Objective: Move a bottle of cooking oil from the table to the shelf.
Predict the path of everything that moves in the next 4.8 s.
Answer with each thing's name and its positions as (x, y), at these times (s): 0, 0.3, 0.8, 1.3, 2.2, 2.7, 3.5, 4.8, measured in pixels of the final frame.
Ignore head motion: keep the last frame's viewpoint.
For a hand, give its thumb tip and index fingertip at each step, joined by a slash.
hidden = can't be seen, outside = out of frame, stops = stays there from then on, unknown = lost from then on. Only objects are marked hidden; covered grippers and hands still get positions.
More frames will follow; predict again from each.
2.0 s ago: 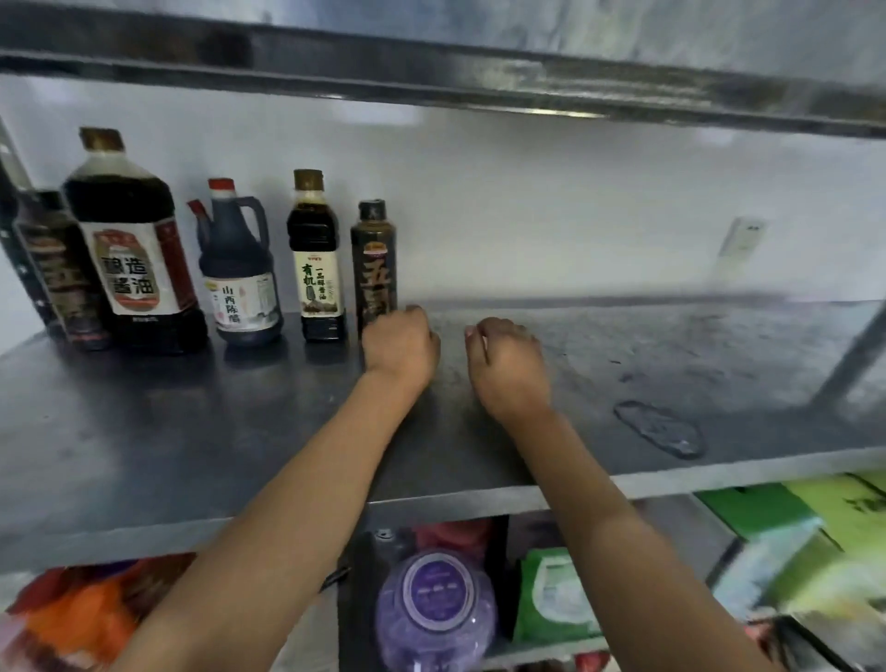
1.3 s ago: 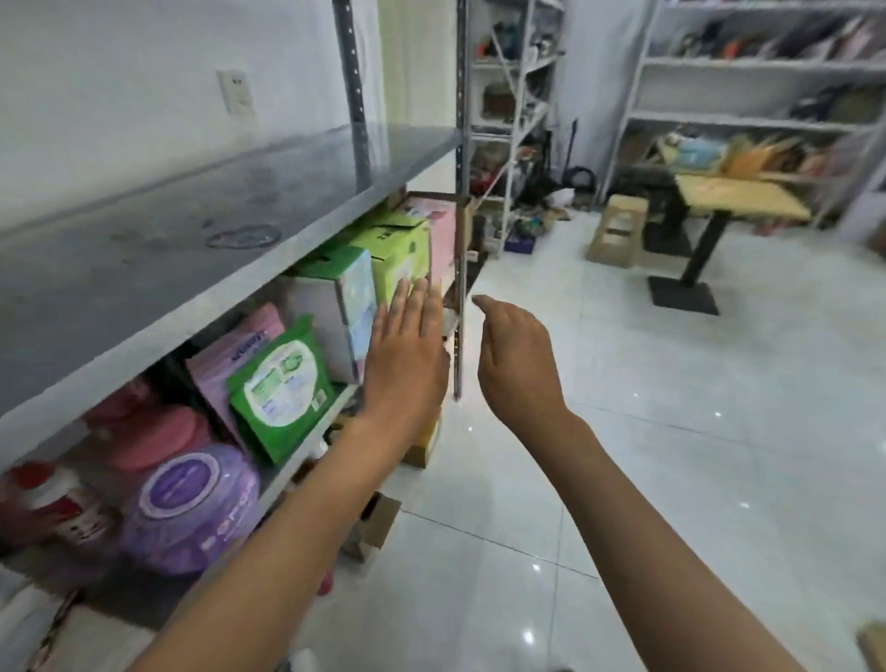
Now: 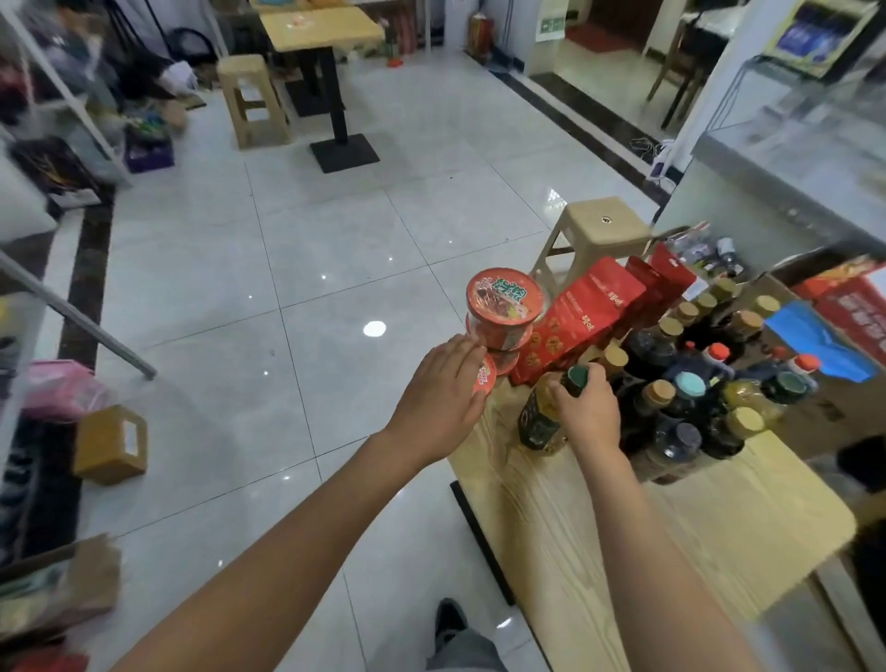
green-labelled cooking oil bottle: (548, 410) (553, 413) (532, 391) (190, 317) hidden hidden hidden hidden
left hand: (485, 387)/(482, 340) (491, 396)/(490, 355) (542, 455)/(504, 357) (300, 368)/(215, 305) unknown
right hand: (554, 378)/(577, 372) (559, 383)/(579, 381) (565, 293)/(587, 287) (182, 184)/(205, 173) unknown

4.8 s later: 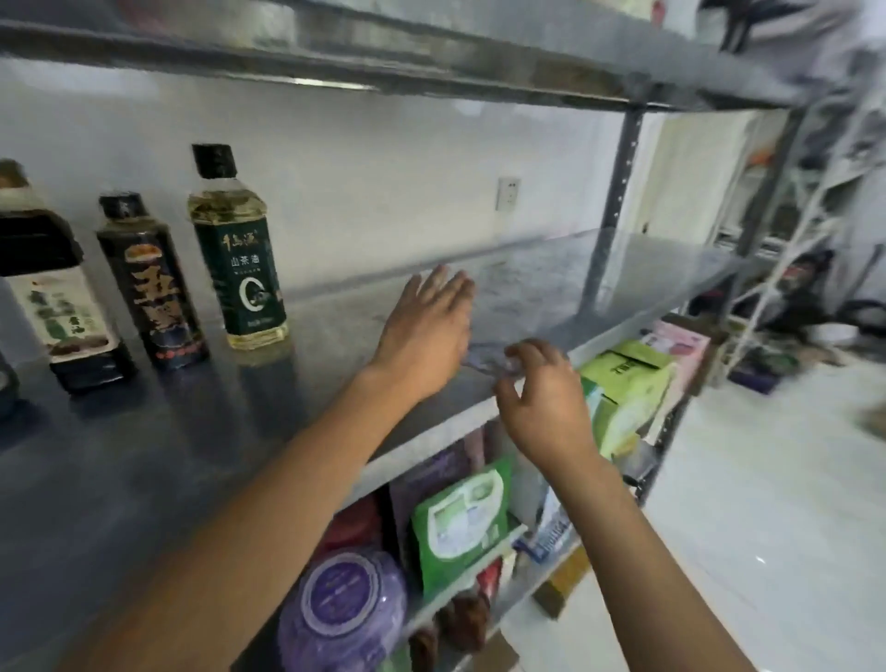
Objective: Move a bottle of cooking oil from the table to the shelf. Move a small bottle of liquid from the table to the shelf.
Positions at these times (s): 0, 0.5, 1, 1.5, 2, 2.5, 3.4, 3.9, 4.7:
red-labelled amber sesame oil bottle: hidden hidden hidden hidden hidden hidden hidden (785, 499) (408, 251)
left hand: (458, 324)/(462, 282) outside unknown
right hand: (506, 384)/(508, 361) outside unknown

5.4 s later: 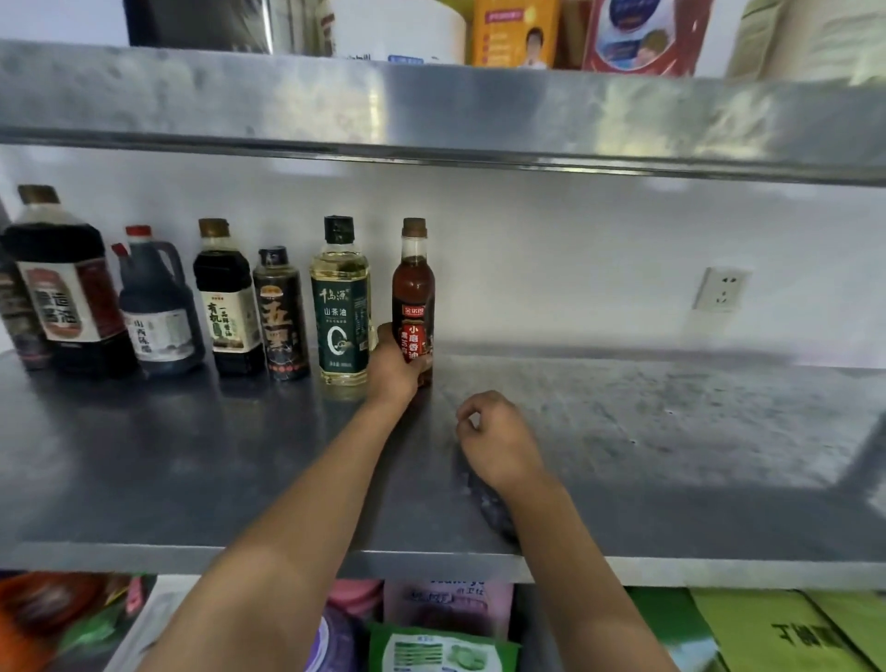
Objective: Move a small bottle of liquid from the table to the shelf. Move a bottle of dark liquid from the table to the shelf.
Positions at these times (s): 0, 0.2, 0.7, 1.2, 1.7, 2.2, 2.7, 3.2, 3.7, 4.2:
left hand: (430, 359)/(400, 334) (429, 361)/(398, 327) (467, 390)/(469, 342) outside unknown
right hand: (468, 421)/(459, 426) (472, 423)/(464, 430) (543, 430)/(553, 408) outside unknown

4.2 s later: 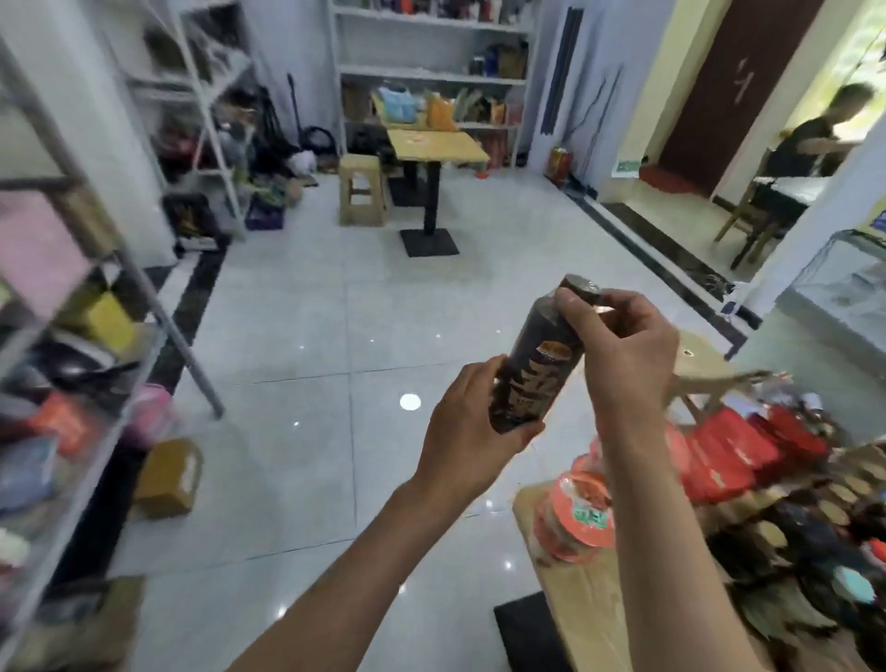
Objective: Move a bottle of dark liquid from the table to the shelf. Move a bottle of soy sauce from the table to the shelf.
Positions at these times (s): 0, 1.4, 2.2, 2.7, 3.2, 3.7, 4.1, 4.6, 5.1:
right hand: (566, 289)/(583, 298) outside outside outside outside (209, 330)/(246, 297) (513, 406)/(541, 389) (768, 526)/(811, 529) (754, 526)/(780, 517)

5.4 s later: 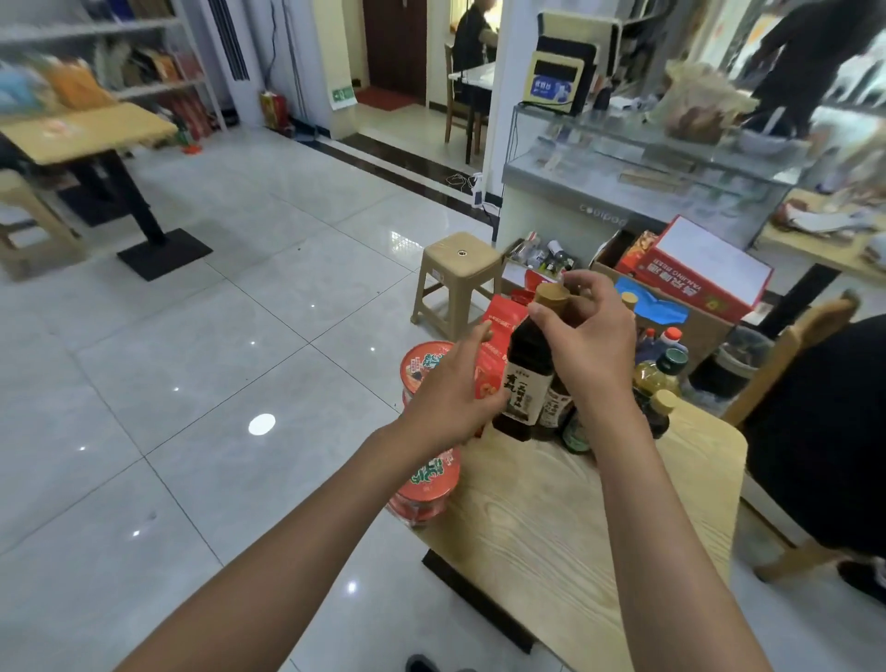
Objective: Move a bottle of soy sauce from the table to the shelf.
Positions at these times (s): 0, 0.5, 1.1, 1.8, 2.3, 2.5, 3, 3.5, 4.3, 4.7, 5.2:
cream-labelled organic soy sauce bottle: (529, 364) (264, 285) hidden hidden hidden hidden hidden hidden hidden hidden hidden
left hand: (512, 387)/(495, 319) (321, 364)/(262, 301) unknown
right hand: (532, 302)/(561, 273) (209, 195)/(248, 152) unknown

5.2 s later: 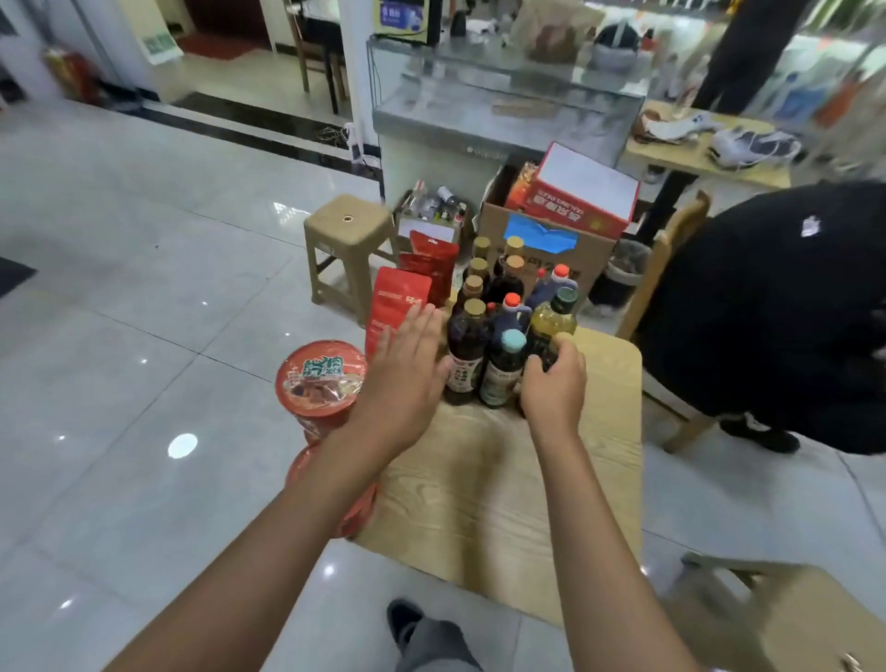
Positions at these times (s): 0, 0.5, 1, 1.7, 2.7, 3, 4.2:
soy sauce bottle with white and red label: (554, 355) (544, 382) (569, 382) (245, 290) hidden hidden hidden
left hand: (447, 351)/(437, 302) (485, 355)/(483, 311) (505, 365)/(508, 324) (239, 404)/(144, 349) unknown
right hand: (538, 357)/(552, 336) (551, 355)/(567, 341) (585, 337)/(608, 322) (29, 225)/(57, 158) unknown

